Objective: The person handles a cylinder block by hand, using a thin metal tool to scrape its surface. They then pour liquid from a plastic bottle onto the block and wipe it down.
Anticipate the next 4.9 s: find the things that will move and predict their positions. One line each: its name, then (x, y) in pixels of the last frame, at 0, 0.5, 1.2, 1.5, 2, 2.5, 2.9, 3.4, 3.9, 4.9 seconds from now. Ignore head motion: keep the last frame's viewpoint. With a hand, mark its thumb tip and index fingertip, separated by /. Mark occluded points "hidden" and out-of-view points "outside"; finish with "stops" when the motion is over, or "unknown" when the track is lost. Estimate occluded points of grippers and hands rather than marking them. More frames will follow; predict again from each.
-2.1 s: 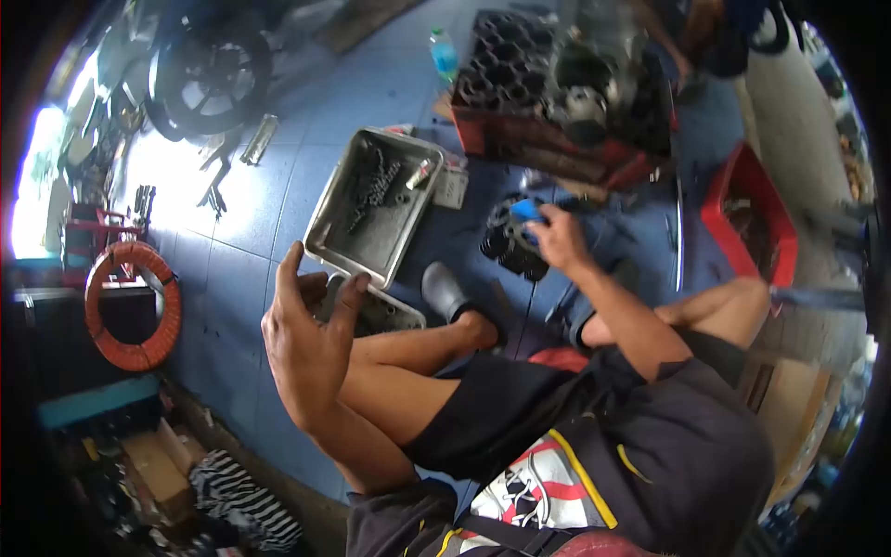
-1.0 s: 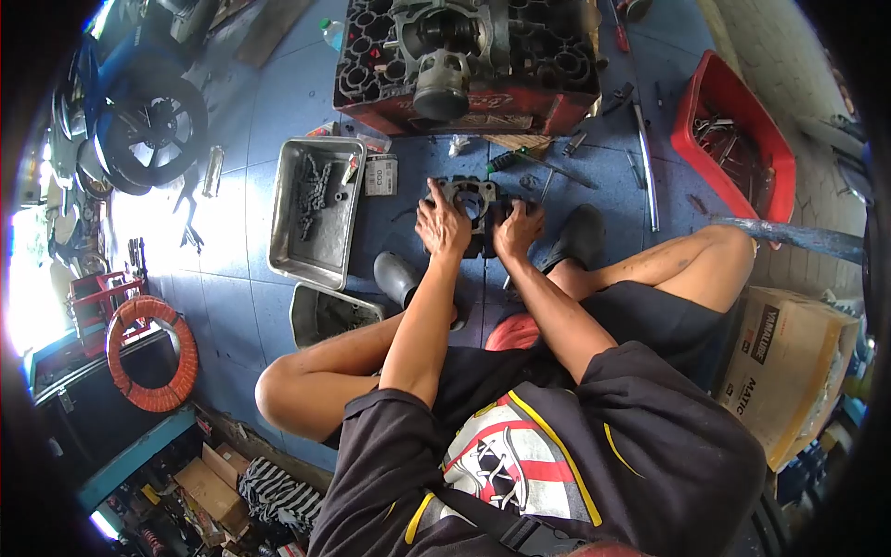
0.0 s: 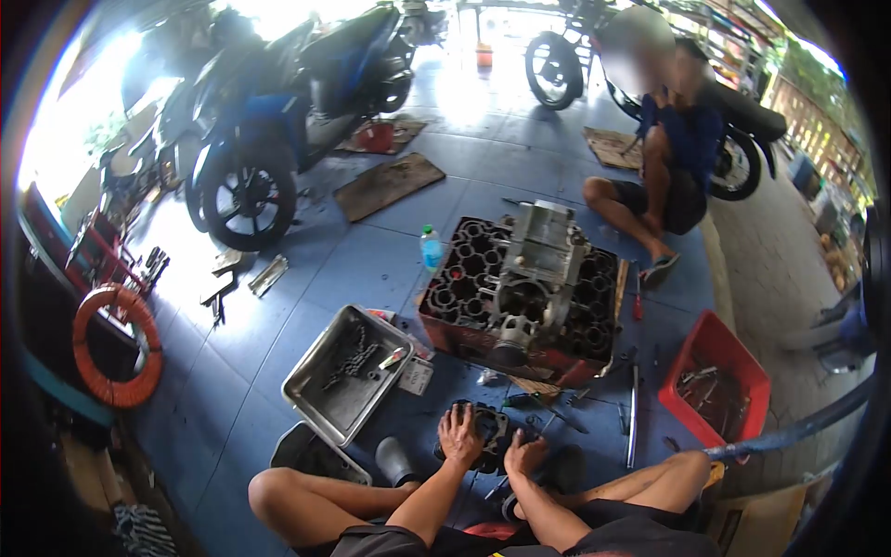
thin blue metal scraper: hidden hidden (503, 417) (501, 414) (489, 401) (504, 401) (508, 404) (506, 394) (512, 405) (509, 393)
right hand: (516, 432)/(539, 437) (514, 444)/(523, 444) (505, 433)/(512, 424) (501, 427)/(510, 419) (493, 408)/(499, 398) (499, 410)/(509, 402) (506, 417)/(517, 407) (504, 407)/(514, 393) (515, 414)/(519, 405) (506, 404)/(515, 395)

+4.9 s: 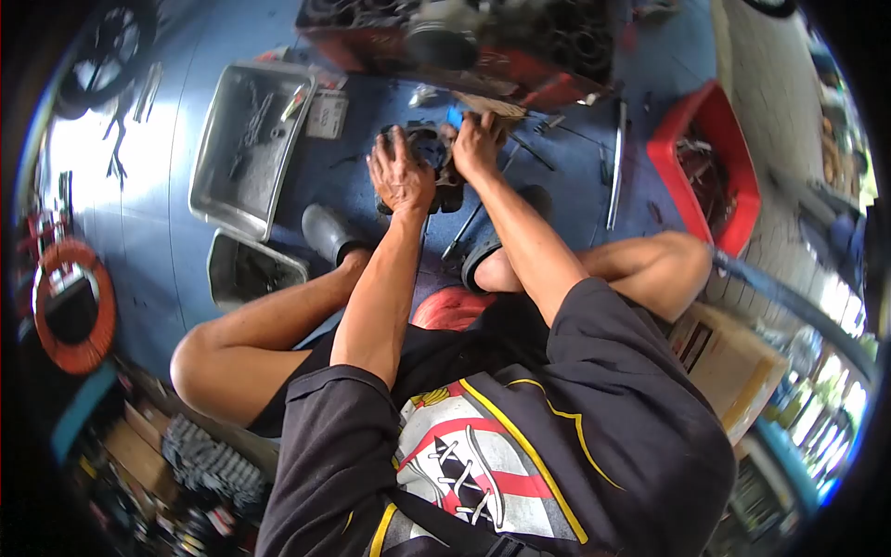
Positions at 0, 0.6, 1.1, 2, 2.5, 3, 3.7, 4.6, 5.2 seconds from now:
black finned cylinder block: (430, 164) (435, 174) (403, 190) (406, 185) (405, 181) (402, 183) (402, 177) stops
thin blue metal scraper: (455, 117) (472, 176) (426, 162) (435, 172) (432, 167) (417, 163) (422, 159) (422, 155) (428, 151)
left hand: (415, 153)/(397, 127) (429, 142)/(408, 112) (403, 186)/(362, 168) (399, 182)/(392, 161) stops
right hand: (453, 132)/(465, 119) (478, 171)/(483, 177) (428, 174)/(439, 167) (431, 179)/(438, 173) (428, 174)/(431, 166) (424, 169)/(431, 161) (416, 161)/(417, 151) (425, 159)/(435, 153) (429, 161)/(442, 159)

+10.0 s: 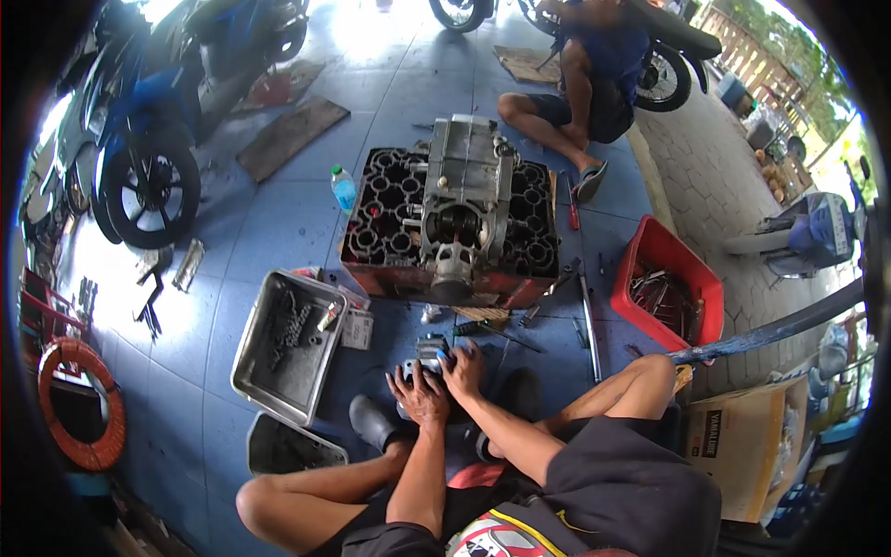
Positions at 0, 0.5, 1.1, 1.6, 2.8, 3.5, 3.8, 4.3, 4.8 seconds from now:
black finned cylinder block: (427, 368) (428, 372) (426, 372) (424, 369) (416, 387) (405, 387) stops
thin blue metal scraper: (441, 355) (452, 368) (439, 356) (440, 361) (444, 368) (415, 376) (411, 378) (416, 380) (426, 381)
left hand: (426, 373)/(416, 363) (424, 373)/(415, 361) (423, 373)/(413, 362) (423, 372)/(413, 362) (433, 405)/(403, 385) (404, 385)/(387, 391) (403, 384)/(390, 390) (405, 384)/(397, 389) (408, 382)/(398, 388)
right hand: (443, 359)/(452, 354) (448, 373)/(453, 366) (440, 360)/(448, 355) (440, 365)/(445, 358) (444, 372)/(453, 371) (419, 380)/(427, 372) (417, 380)/(425, 373) (414, 374)/(422, 367) (431, 381)/(438, 373)

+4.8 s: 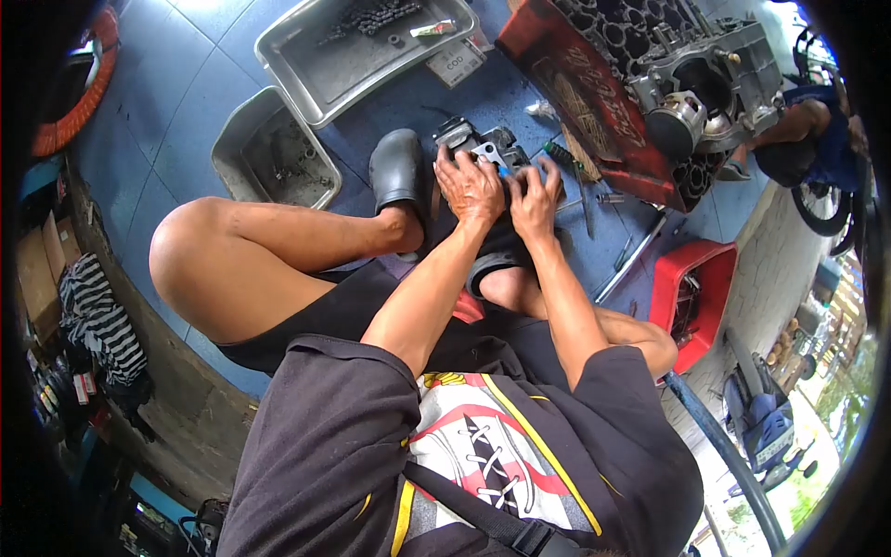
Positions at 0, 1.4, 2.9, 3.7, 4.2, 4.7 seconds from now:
black finned cylinder block: (482, 159) (491, 166) (501, 148) (497, 135) (494, 134) (493, 127)
thin blue metal scraper: (501, 171) (521, 176) (526, 161) (525, 154) (514, 116) (509, 128)
left hand: (482, 157)/(463, 154) (479, 159)/(429, 135) (494, 129)/(479, 131) (485, 119)/(472, 125) stops
right hand: (508, 177)/(520, 174) (525, 172)/(533, 178) (522, 165)/(534, 171) (518, 157)/(534, 159) (512, 122)/(530, 123) (513, 131)/(524, 127)

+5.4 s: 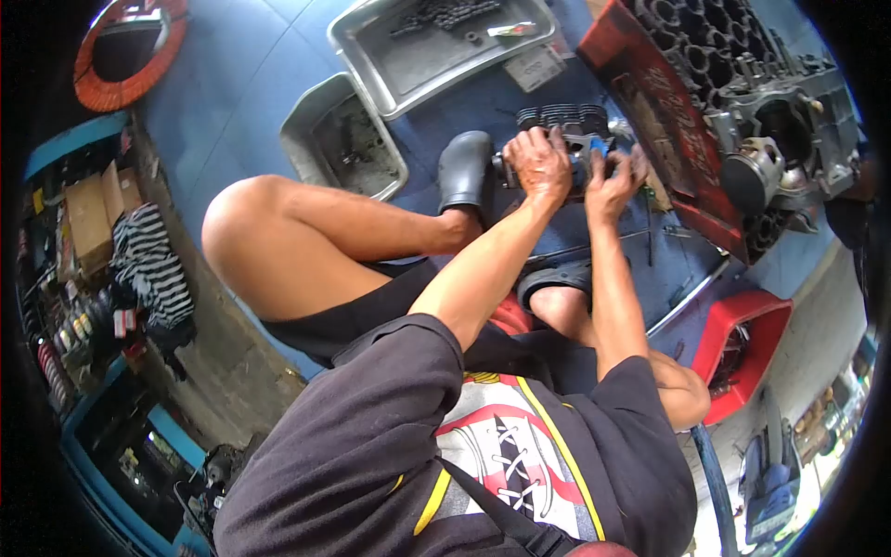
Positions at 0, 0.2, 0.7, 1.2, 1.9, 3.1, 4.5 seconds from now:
black finned cylinder block: (565, 143) (571, 145) (570, 140) (570, 135) (570, 134) (596, 168) (590, 169)
thin blue metal scraper: (597, 146) (599, 181) (592, 152) (595, 124) (602, 123) (614, 157) (613, 154)
left hand: (556, 131)/(542, 137) (557, 129)/(544, 137) (555, 129)/(544, 137) (557, 122)/(542, 130) (556, 121)/(540, 132) (603, 135)/(592, 114) (594, 135)/(584, 109)
right hand: (594, 154)/(608, 160) (592, 184)/(605, 188) (594, 156)/(608, 153) (594, 129)/(610, 127) (600, 129)/(616, 131) (611, 165)/(625, 167) (611, 155)/(625, 154)

